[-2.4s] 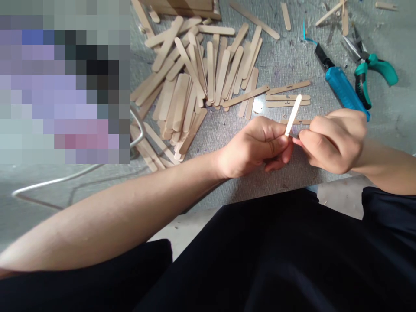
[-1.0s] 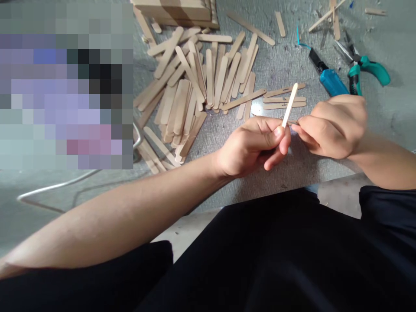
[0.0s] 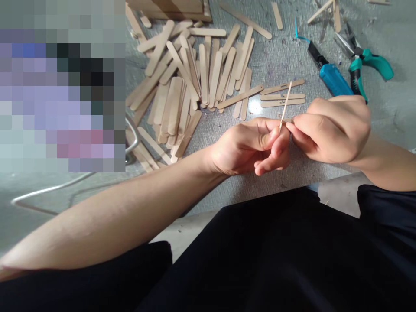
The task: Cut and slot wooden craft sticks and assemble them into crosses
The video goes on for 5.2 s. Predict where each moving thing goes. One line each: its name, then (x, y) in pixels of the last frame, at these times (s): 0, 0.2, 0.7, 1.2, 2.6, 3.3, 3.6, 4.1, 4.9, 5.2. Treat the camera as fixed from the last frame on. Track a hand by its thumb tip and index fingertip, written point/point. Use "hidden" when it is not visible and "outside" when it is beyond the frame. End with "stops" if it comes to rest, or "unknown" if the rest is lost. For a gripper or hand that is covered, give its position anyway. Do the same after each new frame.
wooden craft stick: (281, 124) (282, 127) (286, 131) (287, 127) (262, 97) (254, 84) (257, 89) (258, 90) (258, 99) (258, 101)
teal-handled pliers: (359, 57) (359, 57) (359, 57) (359, 57) (370, 34) (305, 104) (305, 103) (308, 104) (308, 109) (308, 112)
left hand: (299, 129)/(266, 157) (297, 133)/(271, 158) (309, 146)/(274, 165) (305, 145)/(280, 161) (267, 102)/(259, 94) (257, 102)/(262, 81) (260, 96)/(273, 90) (259, 98)/(271, 91) (262, 91)/(258, 103) (265, 93)/(250, 108)
right hand: (289, 130)/(299, 134) (293, 132)/(300, 135) (295, 136)/(307, 143) (295, 133)/(303, 139) (367, 54)/(367, 52) (314, 114)/(299, 98) (310, 117)/(299, 103) (307, 118)/(299, 109) (307, 120)/(301, 112) (312, 119)/(298, 105)

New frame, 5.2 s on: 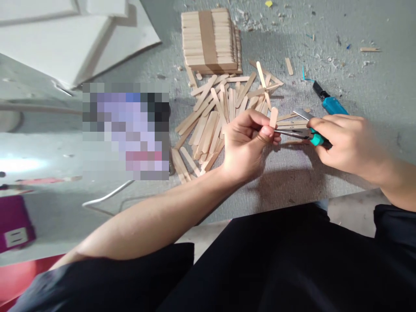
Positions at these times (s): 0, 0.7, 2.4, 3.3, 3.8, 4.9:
wooden craft stick: (272, 129) (271, 127) (277, 128) (266, 125) (277, 129) (287, 135)
teal-handled pliers: (312, 136) (315, 137) (315, 135) (360, 64) (358, 79) (359, 81)
pink folding knife: (302, 114) (302, 114) (302, 114) (302, 114) (302, 114) (323, 120)
left hand: (278, 125)/(266, 134) (282, 124)/(271, 130) (284, 127)/(270, 119) (269, 130)/(268, 125) (280, 130)/(270, 131) (290, 140)/(283, 125)
right hand: (318, 140)/(305, 128) (308, 144)/(313, 147) (310, 141)/(310, 144) (346, 80)/(355, 61) (343, 85)/(354, 76) (319, 115)/(318, 120)

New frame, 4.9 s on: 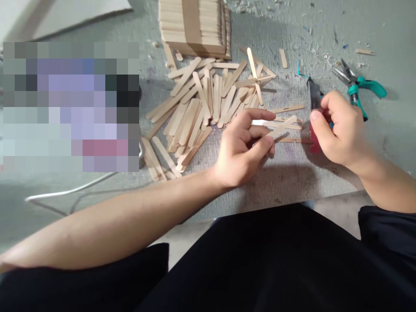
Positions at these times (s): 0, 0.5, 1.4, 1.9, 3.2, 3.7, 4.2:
wooden craft stick: (276, 133) (284, 134) (281, 141) (281, 139) (281, 138) (281, 136) (282, 139)
pink folding knife: (315, 120) (297, 132) (291, 142) stops
left hand: (279, 138)/(273, 121) (280, 144)/(274, 151) (281, 152)/(256, 167) stops
right hand: (311, 115)/(310, 119) (293, 136)/(294, 139) (288, 147)/(293, 158) (288, 147)/(292, 159) stops

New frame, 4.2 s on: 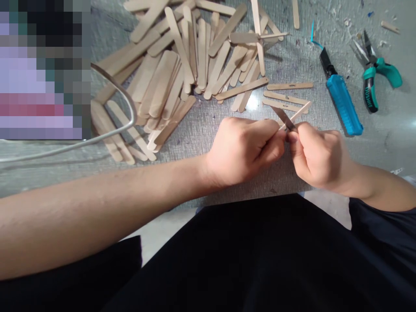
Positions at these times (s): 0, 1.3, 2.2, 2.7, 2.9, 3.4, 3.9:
wooden craft stick: (287, 123) (291, 128) (278, 111) (279, 113) (279, 115) (282, 115) (277, 109)
pink folding knife: (294, 131) (300, 129) (300, 134) (303, 135) (303, 136) (300, 137) (301, 129)
left hand: (281, 137)/(255, 151) (280, 141)/(268, 159) (274, 122)/(280, 138) (273, 126)/(278, 134) (274, 127)/(277, 134) (276, 128)/(272, 141) (276, 116)/(284, 133)
right hand: (292, 136)/(291, 147) (299, 135)/(298, 151) (300, 140)/(280, 110) (300, 141)/(281, 110) (302, 142)/(281, 111) (297, 144)/(281, 113) (300, 136)/(281, 112)

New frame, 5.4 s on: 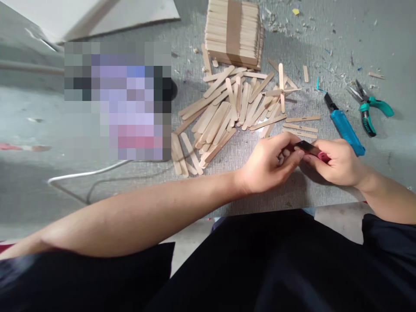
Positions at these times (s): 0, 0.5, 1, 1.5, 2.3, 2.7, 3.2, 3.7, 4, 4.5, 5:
pink folding knife: (315, 152) (311, 150) (299, 154) (297, 157) (297, 155) (296, 155) (294, 155) (293, 155) (298, 157) stops
left hand: (302, 154)/(296, 154) (283, 143)/(289, 146) (277, 145)/(285, 150) (277, 146)/(283, 150) (276, 145)/(281, 150) (278, 146)/(281, 150) (277, 146)/(280, 150) (277, 145)/(279, 149) (281, 144)/(276, 153) (279, 145)/(273, 154) (279, 144)/(273, 154)
right hand: (302, 159)/(314, 165) (312, 150)/(309, 153) (305, 156)/(304, 155) (308, 158)/(300, 158) (308, 154)/(308, 156) (305, 155)/(305, 156) (303, 156)/(296, 152) (303, 157)/(294, 151) (311, 153)/(304, 155) (313, 151)/(301, 153) (316, 152)/(298, 152)

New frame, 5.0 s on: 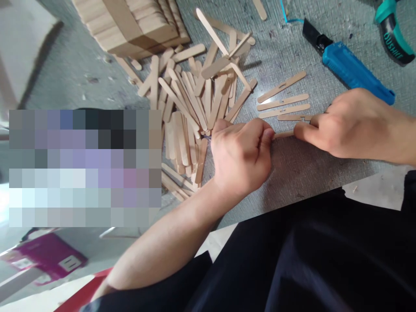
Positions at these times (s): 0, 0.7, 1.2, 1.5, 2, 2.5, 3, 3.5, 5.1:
pink folding knife: (298, 133) (298, 134) (298, 134) (303, 125) (298, 134) (296, 135) (294, 135) (294, 136) (297, 137)
left hand: (265, 131)/(265, 143) (268, 132)/(266, 144) (267, 133)/(266, 144) (266, 132)/(265, 144) (259, 131)/(266, 131) stops
right hand: (319, 122)/(299, 127) (322, 119)/(300, 128) (325, 117)/(304, 129) (329, 111)/(324, 123) (296, 128)/(304, 133) (296, 133)/(308, 133) (294, 133)/(306, 132) (296, 133)/(309, 134) (293, 139)/(302, 141)

